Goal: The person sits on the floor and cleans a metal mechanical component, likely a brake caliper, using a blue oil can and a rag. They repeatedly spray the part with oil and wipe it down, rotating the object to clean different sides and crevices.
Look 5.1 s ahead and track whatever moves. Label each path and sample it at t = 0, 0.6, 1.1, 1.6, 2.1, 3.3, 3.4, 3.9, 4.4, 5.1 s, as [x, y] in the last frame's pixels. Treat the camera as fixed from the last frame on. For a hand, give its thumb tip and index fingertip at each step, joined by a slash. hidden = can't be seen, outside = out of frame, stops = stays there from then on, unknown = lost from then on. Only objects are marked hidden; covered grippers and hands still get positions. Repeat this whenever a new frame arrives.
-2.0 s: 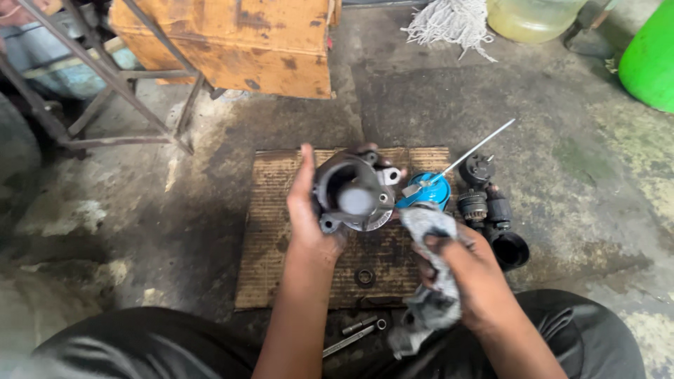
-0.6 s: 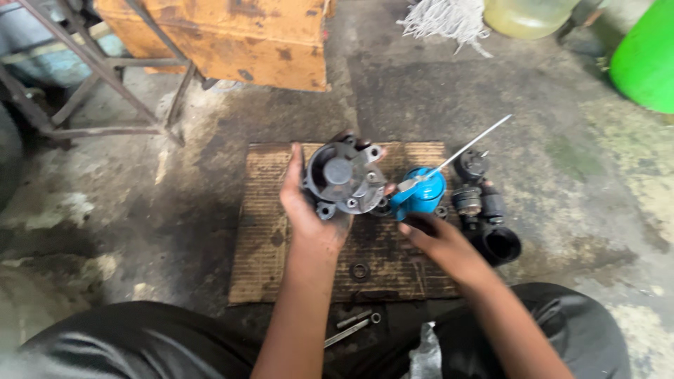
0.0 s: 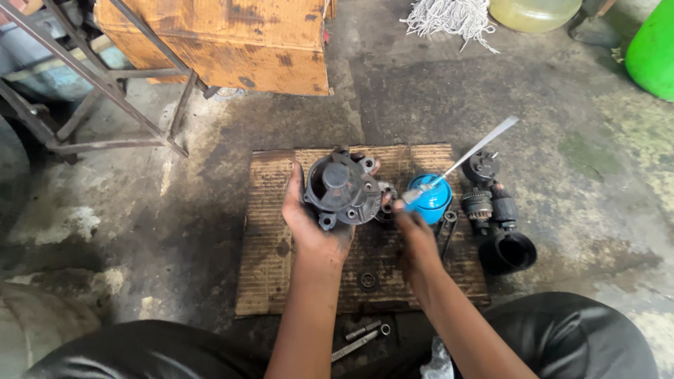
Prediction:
gray metal starter motor housing: [341, 189] [319, 184] [286, 179] [292, 179] [294, 179] [297, 183] [298, 183] [311, 187] [343, 202] [350, 198]
blue oil can with long spout: [428, 198] [438, 224] [467, 209] [447, 219] [447, 218] [441, 198] [437, 184] [431, 191] stops
left hand: [293, 165]/[342, 149] [273, 168]/[312, 147] [255, 172]/[276, 147] [260, 168]/[280, 148] [258, 165]/[278, 147] [258, 170]/[280, 149] [263, 172]/[287, 150] [272, 171]/[302, 154] [305, 169]/[355, 160] [311, 166]/[360, 154]
right hand: [398, 204]/[410, 210] [467, 192]/[461, 202] [536, 197]/[521, 198] [509, 203]/[492, 208] [511, 202]/[492, 206] [519, 176]/[485, 175] [504, 173]/[483, 169] [455, 194]/[469, 201] [385, 226]/[382, 197] [392, 228]/[392, 197]

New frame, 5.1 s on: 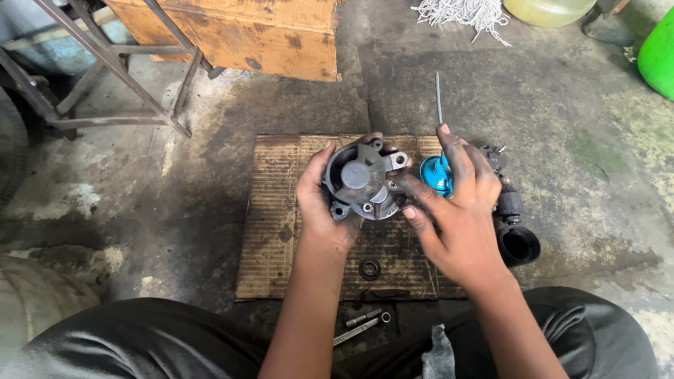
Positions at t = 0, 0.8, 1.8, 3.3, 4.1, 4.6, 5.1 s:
gray metal starter motor housing: [362, 180] [364, 178] [369, 179] [378, 178] stops
left hand: [325, 145]/[375, 136] [324, 142]/[377, 132] [329, 140]/[383, 132] [340, 142]/[388, 136] [336, 144]/[377, 133] [340, 145]/[389, 138] [340, 145]/[388, 136]
right hand: [405, 212]/[405, 180] [424, 207]/[417, 180] [431, 201]/[421, 178] [426, 207]/[419, 187] [444, 205]/[427, 185] [442, 199]/[420, 180] [419, 207]/[416, 175]

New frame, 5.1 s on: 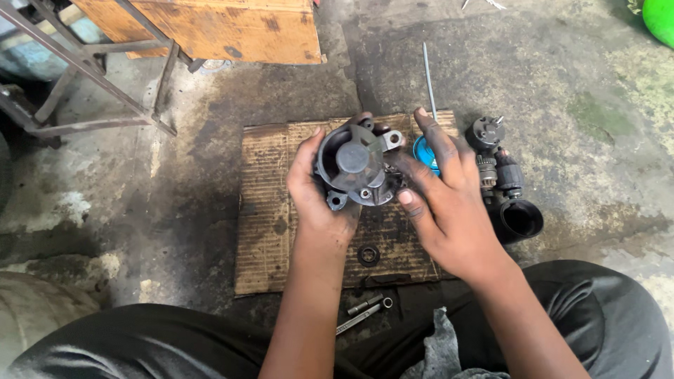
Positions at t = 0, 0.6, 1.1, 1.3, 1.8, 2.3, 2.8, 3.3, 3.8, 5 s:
gray metal starter motor housing: [357, 165] [350, 164] [338, 162] [338, 161] [339, 165] [339, 163] [343, 163] [346, 162] [347, 163] [393, 187]
dirty gray rag: [442, 351] [442, 351] outside outside [561, 374] [572, 368] [539, 354] [496, 317] [443, 326] [487, 147]
left hand: [315, 133]/[365, 119] [305, 139]/[340, 126] [293, 137]/[317, 128] [293, 138]/[319, 128] [297, 140]/[321, 132] [298, 139]/[324, 133] [300, 137]/[323, 130] [302, 138]/[326, 132] [302, 137]/[327, 131] [345, 145]/[391, 144]
right hand: [402, 192]/[398, 158] [407, 217]/[406, 190] [459, 371]/[451, 340] [489, 351]/[473, 329] [605, 328]/[591, 300] [619, 345]/[622, 313] [562, 342]/[567, 313] [526, 245]/[543, 251] [467, 327]/[456, 301] [507, 162]/[509, 145]

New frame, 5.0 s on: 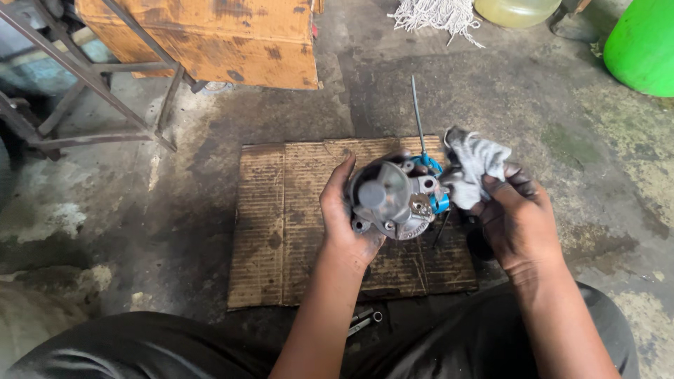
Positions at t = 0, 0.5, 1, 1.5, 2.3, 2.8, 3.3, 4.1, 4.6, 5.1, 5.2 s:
gray metal starter motor housing: [389, 200] [386, 197] [385, 195] [383, 196] [385, 188] [339, 187] [377, 195] [383, 193] [404, 202] [398, 192] [401, 196]
dirty gray rag: [472, 166] [475, 211] [437, 218] [421, 213] [423, 209] [454, 202] [430, 198] [441, 213] [447, 212] [491, 208] [455, 208]
left hand: [345, 160]/[387, 161] [351, 159]/[393, 154] [350, 161]/[395, 155] [344, 158]/[396, 157] [349, 150]/[393, 144] [282, 147]/[345, 135] [341, 152]/[386, 143] [346, 154]/[388, 145] [370, 160]/[414, 156] [359, 148]/[412, 144] [364, 152]/[413, 147]
right hand: [490, 179]/[491, 165] [494, 173]/[491, 170] [490, 178]/[479, 187] [429, 227]/[435, 218] [433, 216]/[444, 206] [512, 196]/[504, 201] [437, 228]/[441, 217] [474, 223]/[467, 212] [456, 234]/[464, 226] [535, 210]/[530, 203] [478, 224]/[486, 211]

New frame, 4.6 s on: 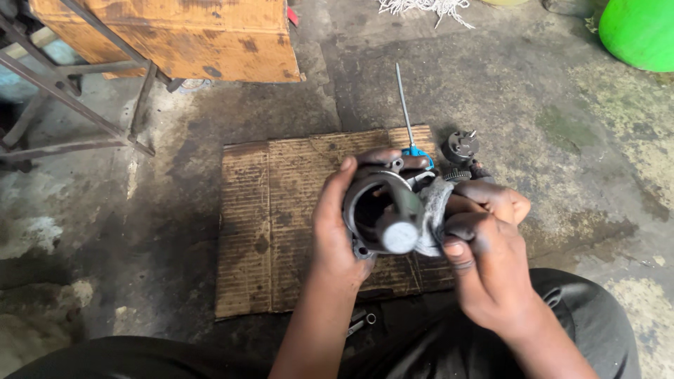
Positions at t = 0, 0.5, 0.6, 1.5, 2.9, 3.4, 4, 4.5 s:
gray metal starter motor housing: [384, 208] [377, 198] [382, 201] [354, 199] [307, 186] [317, 188] [344, 184] [348, 170]
dirty gray rag: [433, 216] [481, 208] [442, 211] [423, 220] [507, 264] [501, 264] [478, 272] [441, 287]
left hand: [345, 164]/[394, 157] [331, 150]/[390, 143] [337, 155]/[392, 147] [310, 160]/[366, 149] [242, 186]/[310, 138] [254, 159]/[318, 136] [283, 155]/[342, 138] [296, 177]/[343, 134]
right hand: [441, 243]/[451, 233] [529, 211]/[524, 202] [466, 229]/[475, 214] [478, 227]/[457, 217] [594, 210]/[565, 214] [542, 190]/[509, 207] [510, 198]/[510, 202] [448, 223]/[437, 225]

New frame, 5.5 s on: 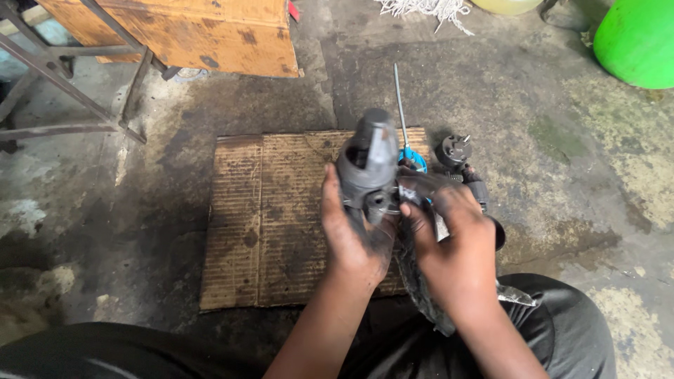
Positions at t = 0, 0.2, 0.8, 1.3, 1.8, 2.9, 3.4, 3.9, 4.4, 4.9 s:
gray metal starter motor housing: [371, 168] [394, 168] [392, 175] [397, 183] [285, 160] [288, 156] [293, 155] [303, 156] [279, 151] [309, 181]
blue oil can with long spout: [412, 162] [412, 162] [412, 162] [412, 162] [412, 162] [438, 223] [439, 223] [437, 222] [450, 212] [407, 200]
dirty gray rag: [419, 268] [423, 277] [432, 273] hidden hidden hidden hidden hidden hidden hidden
left hand: [323, 166]/[374, 149] [345, 165]/[374, 147] [334, 160]/[373, 134] [336, 191]/[352, 146] [239, 170]/[296, 128] [244, 153]/[311, 157] [246, 154]/[315, 160] [258, 159]/[326, 159] [233, 158]/[305, 144] [272, 172]/[327, 182]
right hand: [410, 204]/[415, 181] [416, 192]/[430, 186] [430, 184]/[442, 177] [415, 214]/[426, 207] [440, 243]/[414, 227] [507, 193]/[497, 200] [504, 195]/[493, 204] [501, 195]/[490, 207] [523, 183]/[508, 188] [434, 205]/[432, 214]

